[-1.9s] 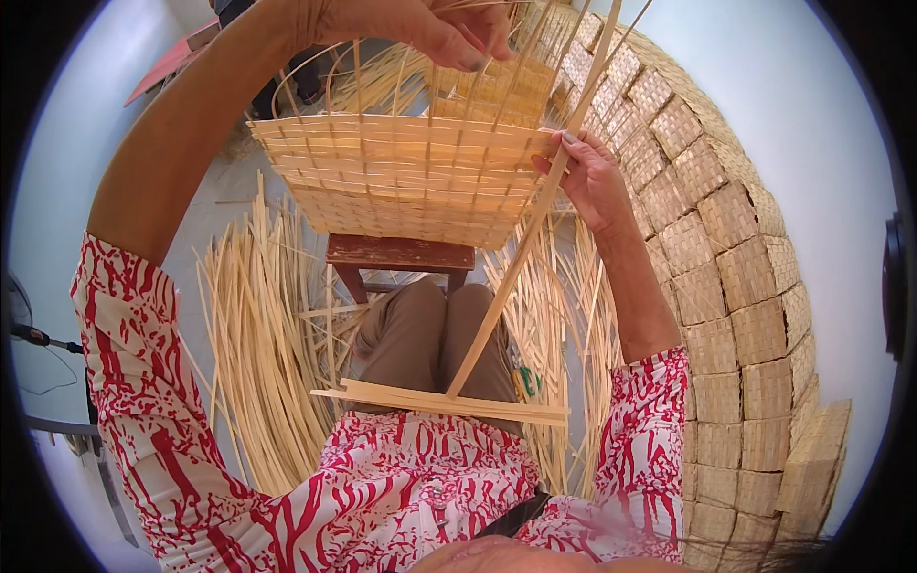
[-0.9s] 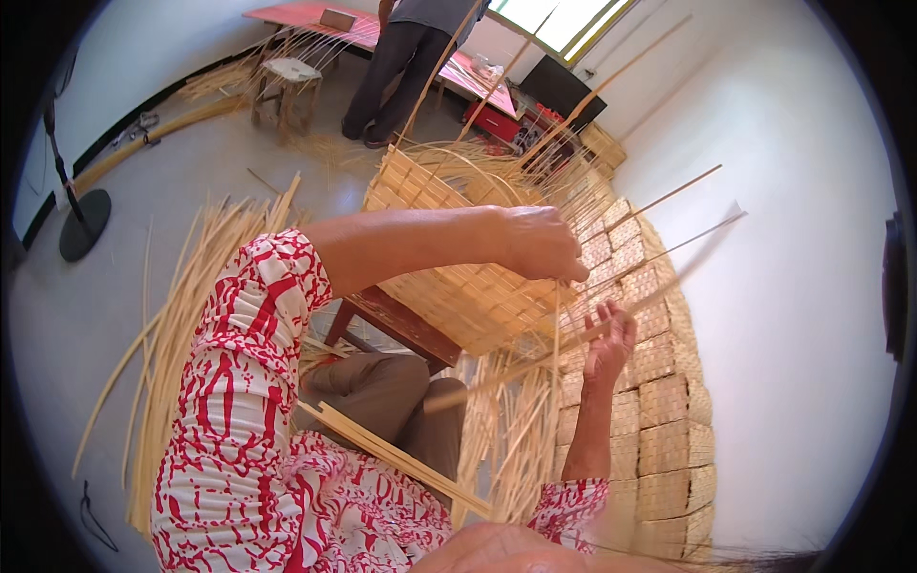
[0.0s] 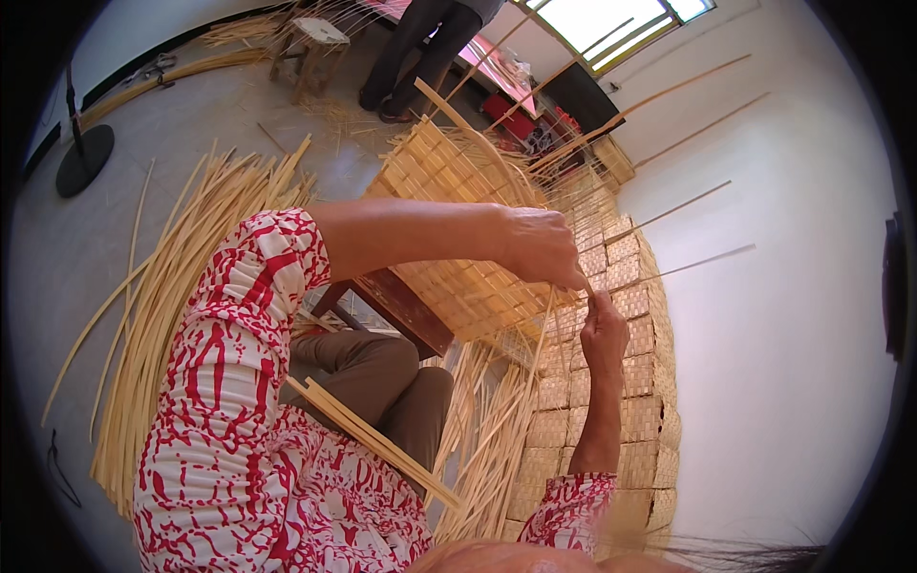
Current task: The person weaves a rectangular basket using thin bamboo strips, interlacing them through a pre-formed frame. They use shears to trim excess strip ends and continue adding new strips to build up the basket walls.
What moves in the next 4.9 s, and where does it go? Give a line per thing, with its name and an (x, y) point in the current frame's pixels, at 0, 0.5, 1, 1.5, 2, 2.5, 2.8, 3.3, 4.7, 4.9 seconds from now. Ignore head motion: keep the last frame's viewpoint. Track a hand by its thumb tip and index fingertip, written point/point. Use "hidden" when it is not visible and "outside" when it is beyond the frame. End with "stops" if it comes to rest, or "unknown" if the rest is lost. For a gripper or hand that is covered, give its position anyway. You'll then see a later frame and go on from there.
partly woven bamboo basket: (461, 236) (467, 237) (482, 244) (473, 238) (477, 245) (486, 242) (479, 247) (481, 240) (479, 251) (478, 249)
wide flat bamboo strip: (521, 193) (527, 205) (568, 237) (547, 225) (551, 234) (559, 246) (554, 248) (553, 243) (580, 292) (583, 304)
left hand: (552, 278)/(567, 281) outside (496, 189)/(532, 160) (493, 195)/(526, 170) (499, 196)/(523, 178) (503, 197)/(526, 184) (537, 216)/(539, 208) (525, 224)/(545, 210) (578, 297)/(590, 297) (577, 299)/(578, 295)
right hand: (594, 304)/(593, 301) (601, 318)/(613, 310) (607, 301)/(604, 291) (609, 315)/(604, 299) (603, 321)/(601, 311) (603, 316)/(600, 311) (601, 319)/(598, 313) (604, 319)/(602, 312) (597, 320)/(592, 305) (598, 327)/(592, 311)

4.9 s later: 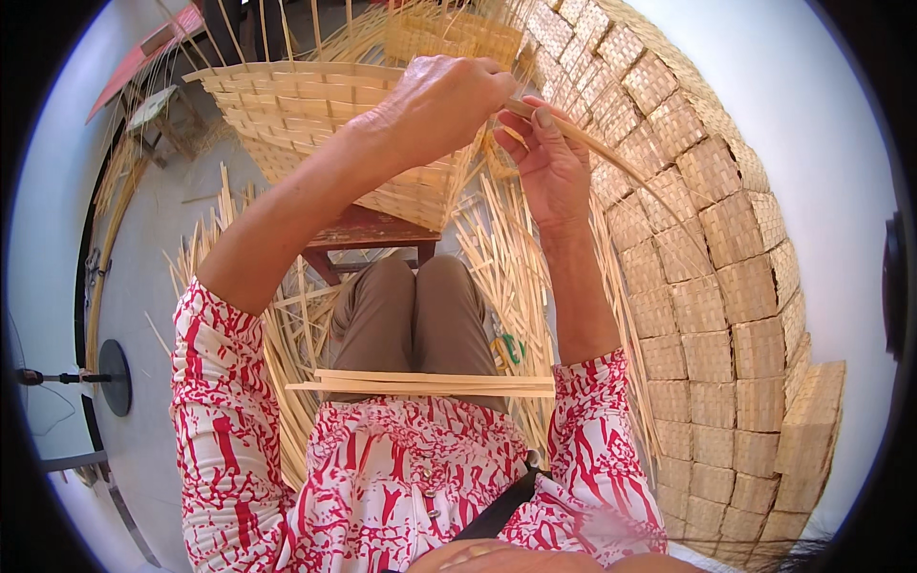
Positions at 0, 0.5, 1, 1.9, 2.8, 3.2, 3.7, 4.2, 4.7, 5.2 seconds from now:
partly woven bamboo basket: (358, 140) (359, 135) (343, 146) (376, 152) (311, 160) (292, 142) (290, 176) (280, 165) (273, 163) (280, 139)
wide flat bamboo strip: (504, 102) (503, 119) (458, 157) (444, 90) (271, 65) (269, 53) hidden hidden hidden (289, 30)
left hand: (489, 102)/(488, 97) (482, 111)/(474, 111) (461, 95)/(445, 96) (432, 125)/(450, 110) (260, 142)/(277, 128) (190, 132)/(211, 103) (166, 151)/(190, 111) (197, 136)/(208, 117) (203, 117)/(202, 107) (190, 110)/(202, 92)
right hand: (547, 115)/(526, 100) (531, 151)/(522, 120) (449, 156)/(469, 107) (531, 107)/(508, 103) (308, 186)/(267, 153) (229, 103)/(222, 89) (196, 116)/(201, 121) (207, 113)/(210, 116) (208, 102)/(194, 90) (206, 144)/(199, 64)

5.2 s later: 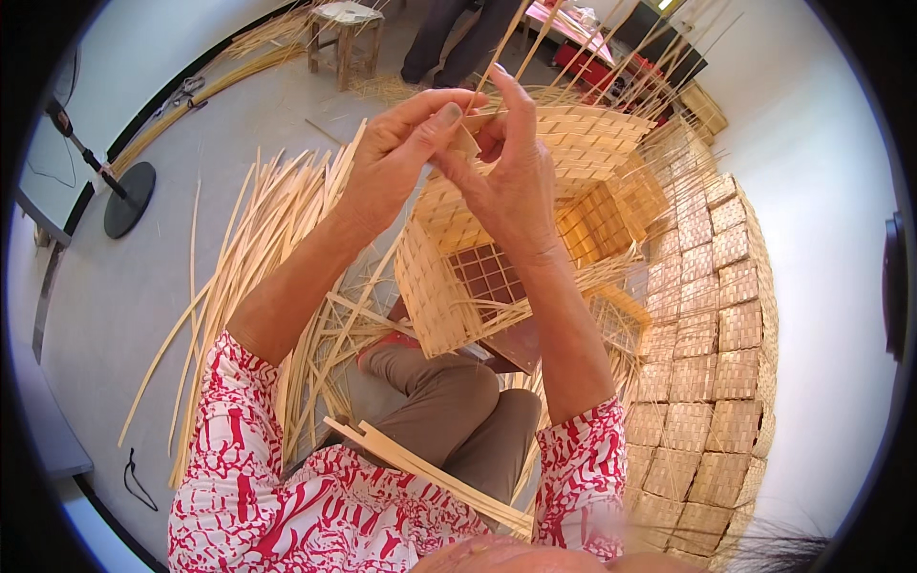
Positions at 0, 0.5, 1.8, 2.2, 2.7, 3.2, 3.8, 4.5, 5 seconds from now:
partly woven bamboo basket: (513, 229) (510, 237) (509, 245) (514, 241) (521, 239) (509, 222) (541, 254) (565, 250) (585, 274)
wide flat bamboo strip: (566, 112) (565, 118) (558, 114) (564, 110) (573, 110) (543, 106) (639, 171) (610, 136) (625, 162)
left hand: (456, 109)/(476, 101) (465, 120)/(479, 127) (491, 136)/(494, 124) (494, 144)/(490, 136) (502, 135)/(494, 134) (420, 103)/(426, 94) (425, 121)/(435, 111) (699, 231)/(701, 223) (697, 281)/(695, 274)
right hand: (434, 153)/(497, 72) (453, 150)/(495, 93) (496, 168)/(499, 155) (500, 165)/(508, 149) (488, 170)/(525, 131) (544, 307)/(568, 246) (531, 320)/(554, 297) (689, 256)/(673, 241) (707, 290)/(686, 265)

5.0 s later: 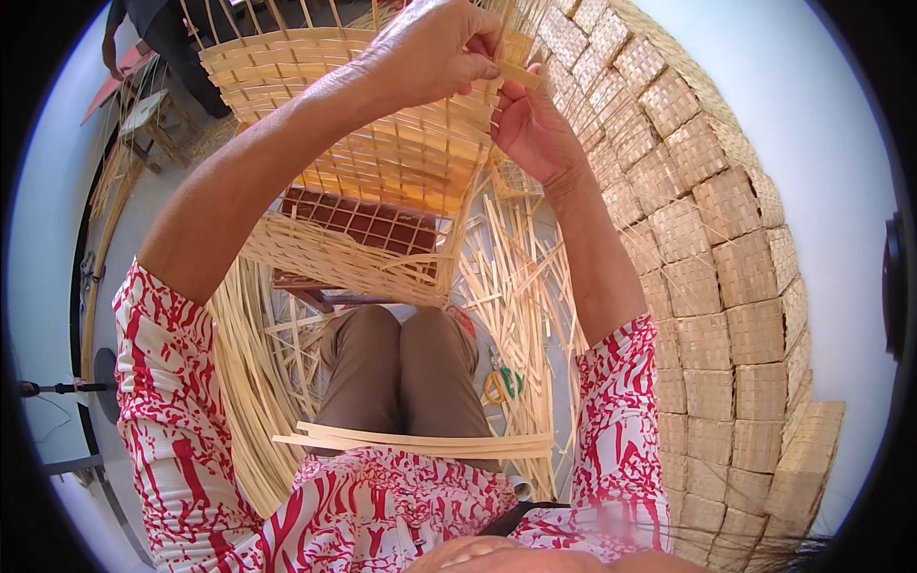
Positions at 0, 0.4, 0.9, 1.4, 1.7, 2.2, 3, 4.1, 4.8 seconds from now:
partly woven bamboo basket: (365, 160) (359, 170) (351, 172) (348, 165) (352, 169) (349, 174) (350, 174) (375, 155) (361, 177)
left hand: (496, 67)/(493, 63) (486, 70)/(483, 66) (476, 95)/(501, 27) (495, 103)/(486, 31) (472, 108)/(486, 42) (476, 102)/(496, 38) (478, 75)/(494, 5) (239, 177)/(232, 156) (491, 96)/(516, 92)
right hand: (539, 69)/(489, 64) (512, 80)/(485, 87) (498, 70)/(482, 79) (493, 77)/(480, 95) (494, 73)/(481, 90) (488, 73)/(489, 81) (488, 117)/(495, 138) (531, 138)/(564, 114) (494, 118)/(480, 103)

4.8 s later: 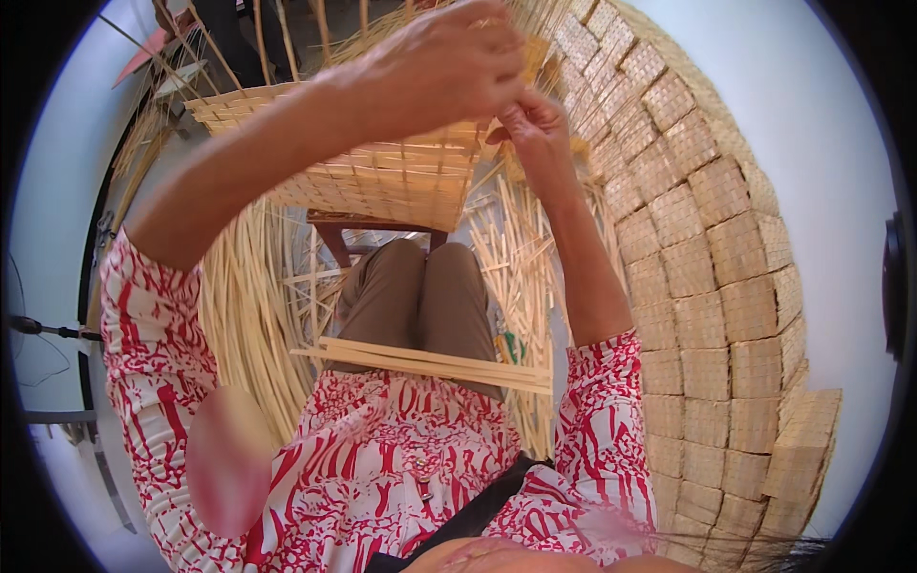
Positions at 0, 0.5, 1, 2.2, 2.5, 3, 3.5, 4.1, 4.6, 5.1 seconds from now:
thin bamboo strip: hidden hidden hidden (442, 103) (406, 115) (499, 13) (491, 14) outside (521, 4) outside
left hand: (494, 78)/(519, 74) (479, 69)/(473, 64) (489, 84)/(484, 78) (395, 120)/(392, 120) (389, 123)/(384, 118) (413, 101)/(411, 85) (399, 169)/(411, 155) (414, 83)/(404, 84) (418, 82)/(416, 79) (429, 85)/(431, 88)
right hand: (496, 98)/(482, 84) (478, 91)/(462, 84) (490, 89)/(476, 81) (511, 85)/(501, 73) (426, 111)/(422, 99) (434, 113)/(424, 103) (448, 122)/(447, 109) (447, 110)/(447, 108) (423, 129)/(413, 105) (436, 75)/(422, 57)

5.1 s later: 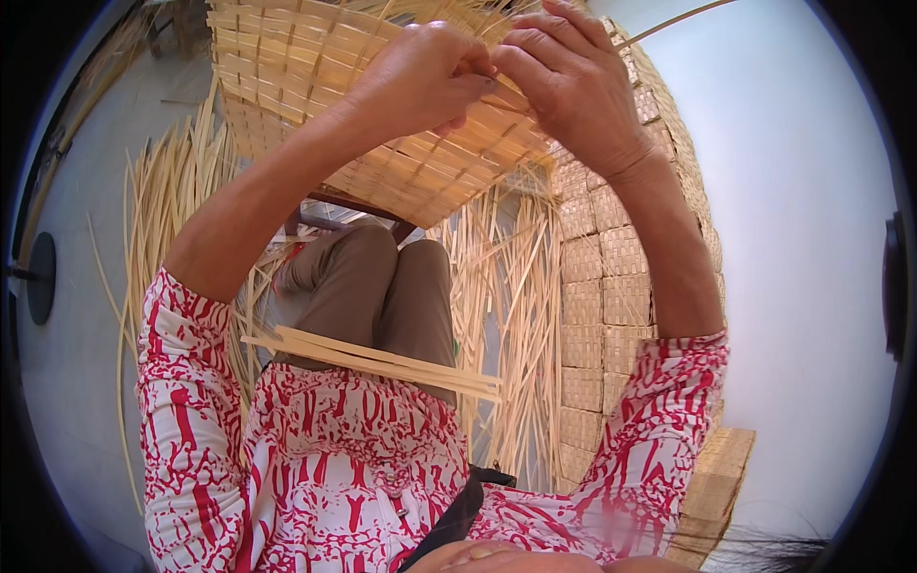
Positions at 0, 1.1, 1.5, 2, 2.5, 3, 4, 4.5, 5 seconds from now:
partly woven bamboo basket: (380, 107) (392, 137) (356, 129) (364, 113) (358, 107) (354, 103) (345, 115) (349, 119) (352, 131)
thin bamboo strip: (630, 40) hidden hidden (492, 87) (522, 138) (479, 201) (490, 126) hidden hidden
left hand: (485, 81)/(481, 84) (496, 81)/(479, 100) (467, 50)/(460, 67) (464, 66)/(472, 52) (505, 132)/(515, 125) (520, 121)/(526, 110) (472, 112)/(488, 106) (474, 117)/(475, 109) (462, 123)/(476, 120)
right hand: (511, 79)/(509, 55) (515, 96)/(525, 81) (510, 64)/(510, 60) (519, 144)/(513, 134) (526, 144)/(521, 138) (505, 140)/(519, 111) (509, 123)/(502, 105) (506, 127)/(496, 111) (493, 135)/(488, 115)

